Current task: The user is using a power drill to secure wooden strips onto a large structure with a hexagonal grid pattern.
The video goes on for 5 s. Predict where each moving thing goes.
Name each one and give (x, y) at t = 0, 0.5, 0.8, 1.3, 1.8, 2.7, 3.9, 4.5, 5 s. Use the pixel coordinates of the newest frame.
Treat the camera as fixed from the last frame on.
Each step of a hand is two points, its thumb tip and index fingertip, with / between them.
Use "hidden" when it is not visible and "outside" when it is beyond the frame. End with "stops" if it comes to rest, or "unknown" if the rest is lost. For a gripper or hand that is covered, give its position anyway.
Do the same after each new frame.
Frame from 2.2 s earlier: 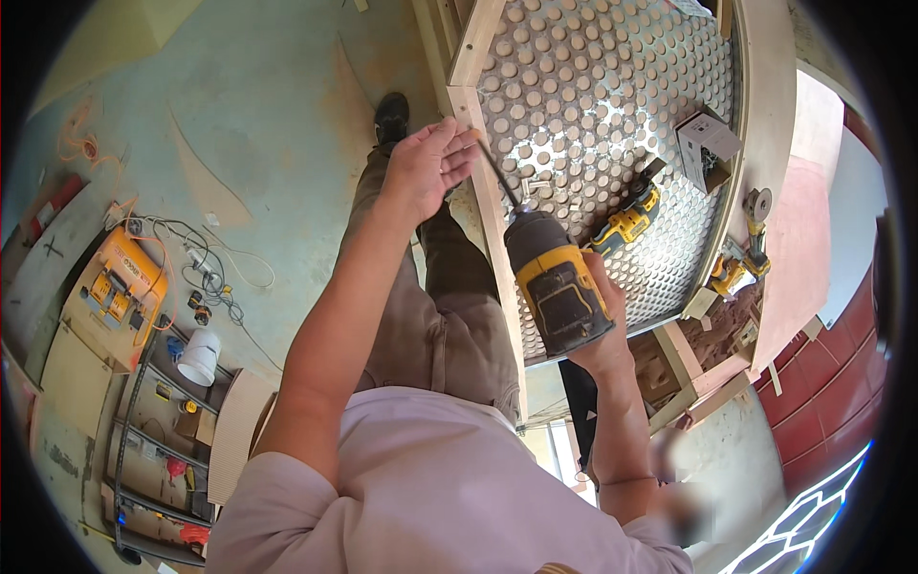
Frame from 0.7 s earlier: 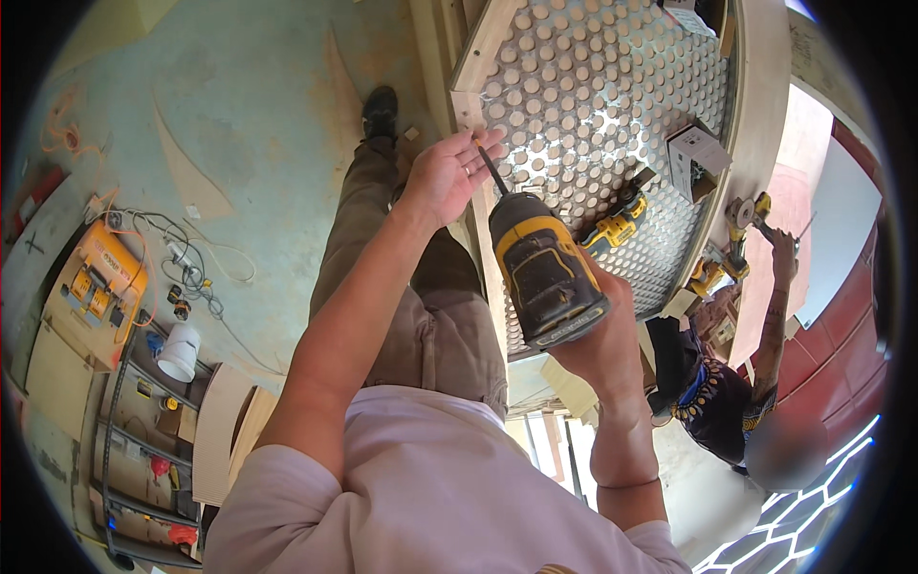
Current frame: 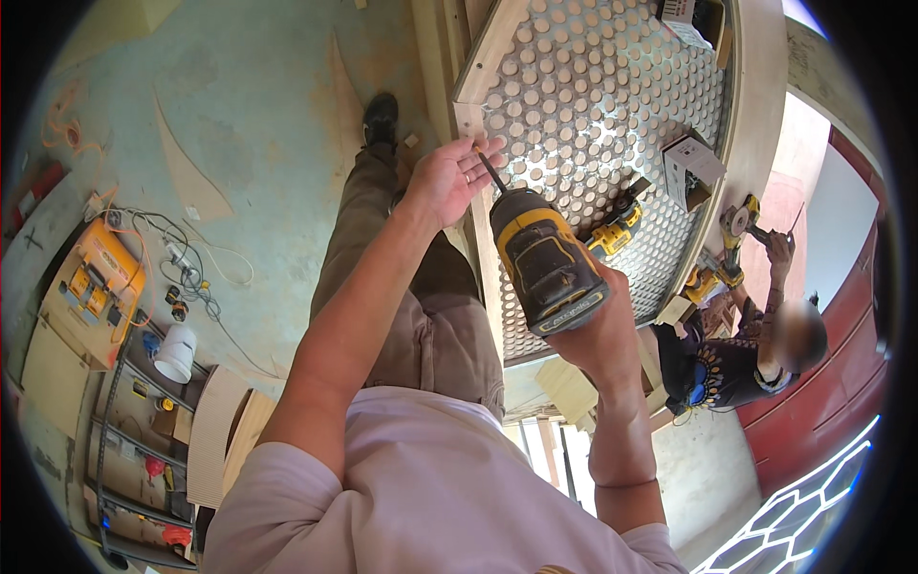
yellow and black cordless drill: (545, 261) (546, 259) (650, 256) (665, 175) stops
left hand: (469, 139)/(488, 141) (468, 137)/(486, 141) (468, 136)/(485, 142) (470, 157)/(468, 160) (479, 147)/(459, 134) (484, 151)/(457, 127) (483, 145)/(462, 125) (483, 144)/(451, 125) (479, 141)/(448, 119)
right hand: (524, 304)/(549, 270) (528, 298)/(550, 263) (607, 268)/(620, 252) (618, 162)/(633, 149) (471, 248)/(493, 234) (478, 246)/(495, 242) (479, 246)/(496, 232) (477, 289)/(496, 275) (472, 287)/(491, 274)

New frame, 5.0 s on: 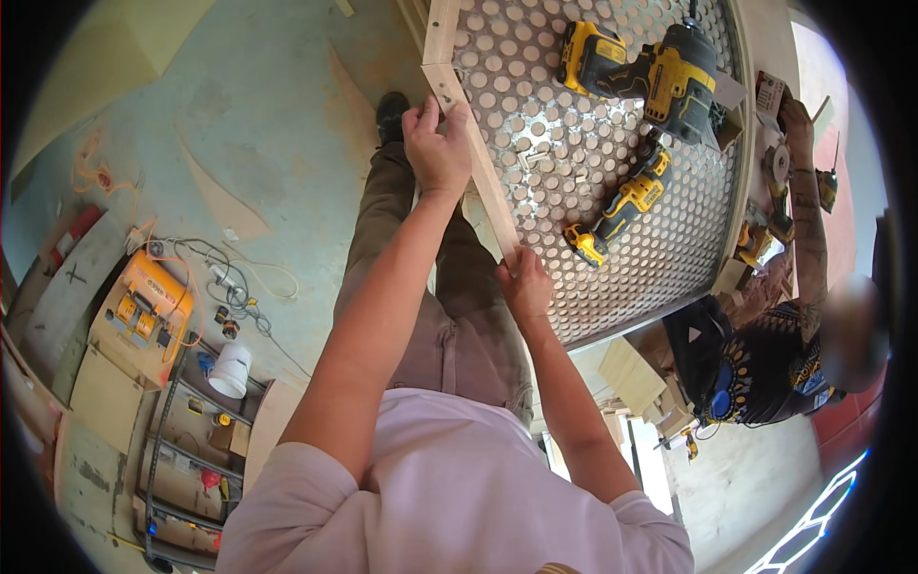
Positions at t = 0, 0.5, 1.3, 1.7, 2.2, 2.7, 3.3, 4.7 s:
long wooden strip: (498, 211) (498, 226) (506, 239) (505, 237) (505, 228) (498, 214) stops
left hand: (466, 106)/(432, 92) (462, 104)/(433, 94) (462, 95)/(443, 84) (463, 102)/(447, 92) (467, 104)/(456, 106) (461, 104)/(444, 104) stops
right hand: (501, 269)/(518, 253) (513, 301)/(529, 290) (521, 297)/(536, 289) (521, 296)/(531, 290) (521, 297)/(531, 290) (517, 298)/(527, 288) stops

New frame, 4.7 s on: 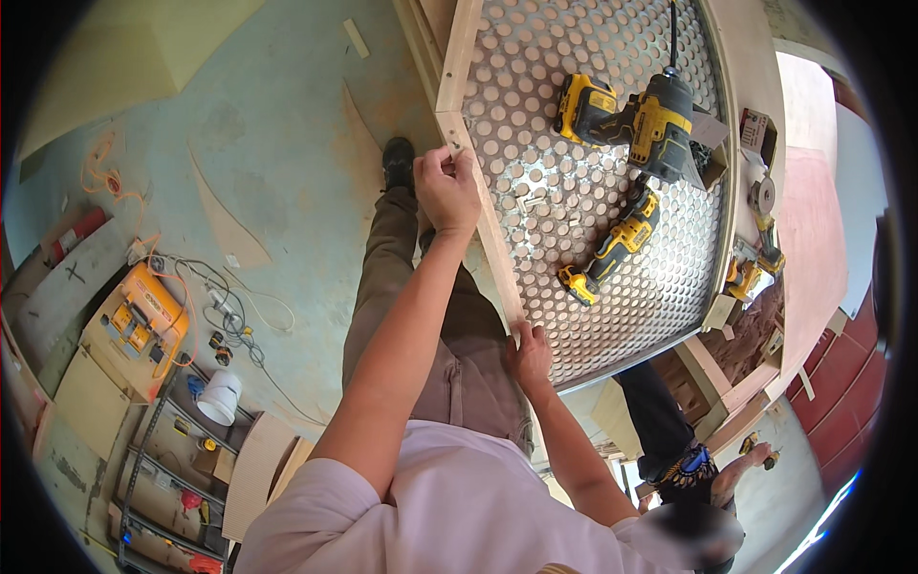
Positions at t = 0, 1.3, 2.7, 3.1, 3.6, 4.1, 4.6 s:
yellow and black cordless drill: (651, 126) (651, 126) (651, 126) (651, 126) (647, 127) (615, 199) (535, 248)
long wooden strip: (496, 258) (493, 257) (502, 259) (505, 263) (498, 267) (501, 269) (504, 276)
left hand: (467, 152)/(452, 152) (468, 156)/(451, 156) (474, 150)/(461, 149) (475, 150)/(465, 151) (500, 153)/(464, 158) (511, 159)/(473, 168) (495, 162)/(470, 172)
right hand: (510, 341)/(518, 327) (510, 343)/(517, 321) (513, 341)/(526, 318) (514, 341)/(528, 319) (612, 140)/(637, 132) (600, 240)/(598, 223) (536, 299)/(543, 282)

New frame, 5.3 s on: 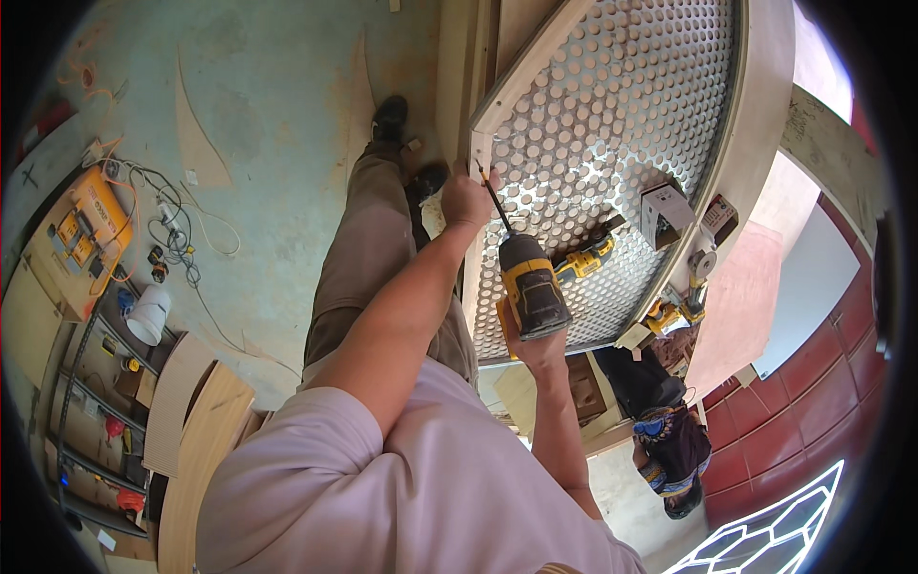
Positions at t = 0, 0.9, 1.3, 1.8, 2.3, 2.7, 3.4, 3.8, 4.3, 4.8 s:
yellow and black cordless drill: (532, 287) (517, 278) (514, 276) (508, 266) (507, 263) (510, 268) (510, 264) (509, 263) (503, 263) (510, 252)
long wooden strip: (472, 270) (473, 271) (469, 273) (473, 159) stops
right hand: (504, 314)/(517, 287) (490, 312)/(510, 278) (482, 309)/(506, 277) (472, 301)/(505, 277) (473, 303)/(505, 279) (482, 301)/(506, 269) (479, 300)/(504, 269) stops

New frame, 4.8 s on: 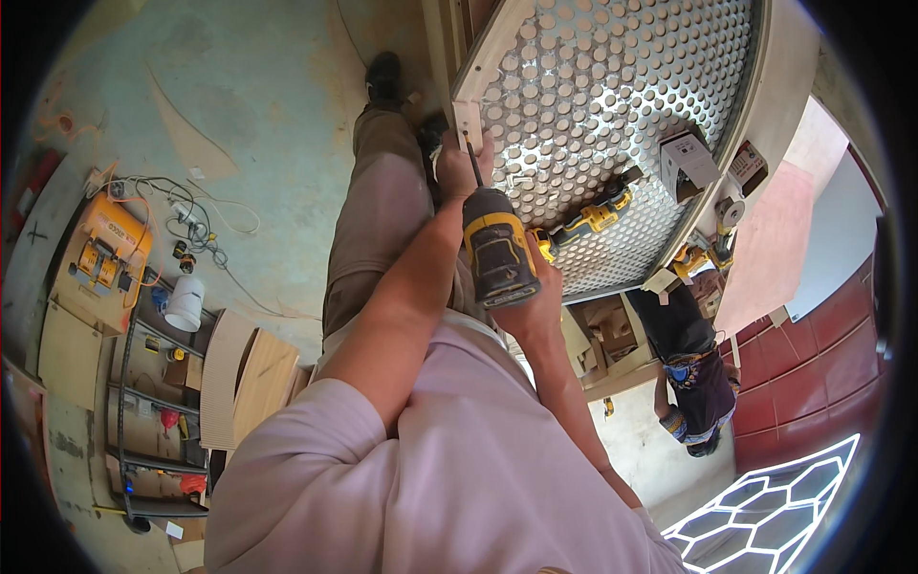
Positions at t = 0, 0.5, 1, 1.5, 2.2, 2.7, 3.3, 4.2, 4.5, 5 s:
yellow and black cordless drill: (498, 248) (495, 246) (501, 242) (509, 240) (568, 165) (572, 112) (614, 119) (599, 223) stops
long wooden strip: (468, 123) (469, 122) (473, 120) (489, 235) (498, 212) (500, 205) (487, 197) (473, 185) (467, 198) (456, 198)
left hand: (492, 135)/(469, 133) (490, 134)/(464, 134) (491, 136)/(468, 133) (493, 133)/(466, 129) (497, 126)/(470, 122) (502, 127)/(477, 123) (486, 122)/(445, 101) (463, 97)/(445, 77) (455, 96)/(440, 81) (450, 105)/(438, 95)
right hand: (474, 279)/(506, 249) (476, 273)/(504, 246) (479, 273)/(507, 242) (486, 272)/(510, 240) (498, 138)/(509, 110) (512, 103)/(507, 85) (552, 109)/(565, 84) (583, 203)/(587, 195) (579, 200)/(587, 195) (574, 200)/(575, 195)

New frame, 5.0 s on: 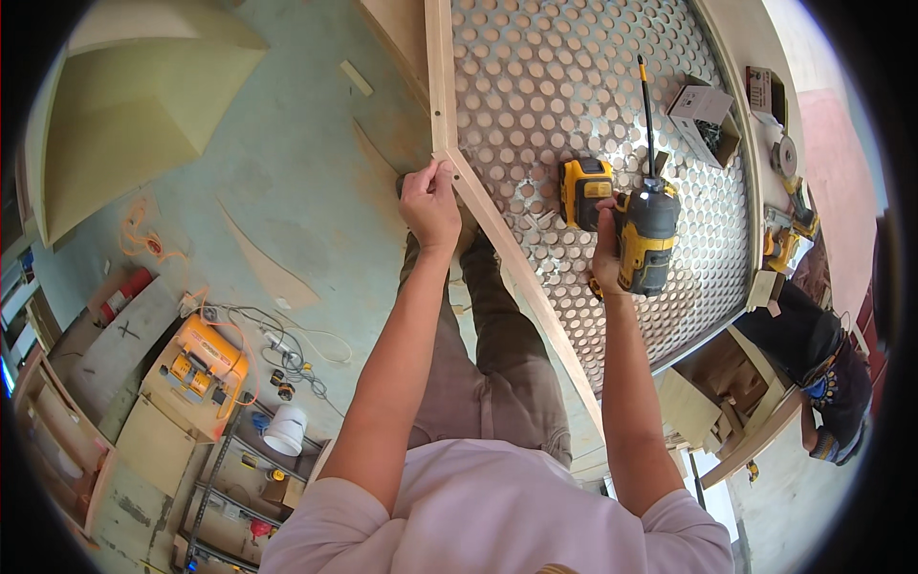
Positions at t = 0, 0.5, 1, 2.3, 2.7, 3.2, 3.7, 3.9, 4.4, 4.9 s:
yellow and black cordless drill: (640, 230) (640, 242) (632, 251) (625, 237) (577, 219) stops
long wooden strip: (525, 284) (526, 285) (520, 292) (520, 292) (541, 294) (547, 279) (542, 282) (539, 291) (535, 305) (520, 276)
left hand: (446, 165)/(435, 163) (452, 165)/(443, 160) (441, 115)/(424, 121) (488, 53)/(493, 37) (497, 51)/(501, 39) (508, 55)/(501, 40) (507, 64)/(498, 43) (497, 52)/(498, 40) (487, 60)/(487, 54) (477, 55)/(476, 24)
right hand: (605, 211)/(604, 206) (607, 219)/(616, 208) (602, 220)/(612, 216) (598, 209)/(609, 210) (519, 284)/(549, 280) (533, 289)/(556, 285) (526, 286)/(556, 287) (522, 287)/(551, 285) (513, 291)/(546, 286) (525, 276)/(563, 267)

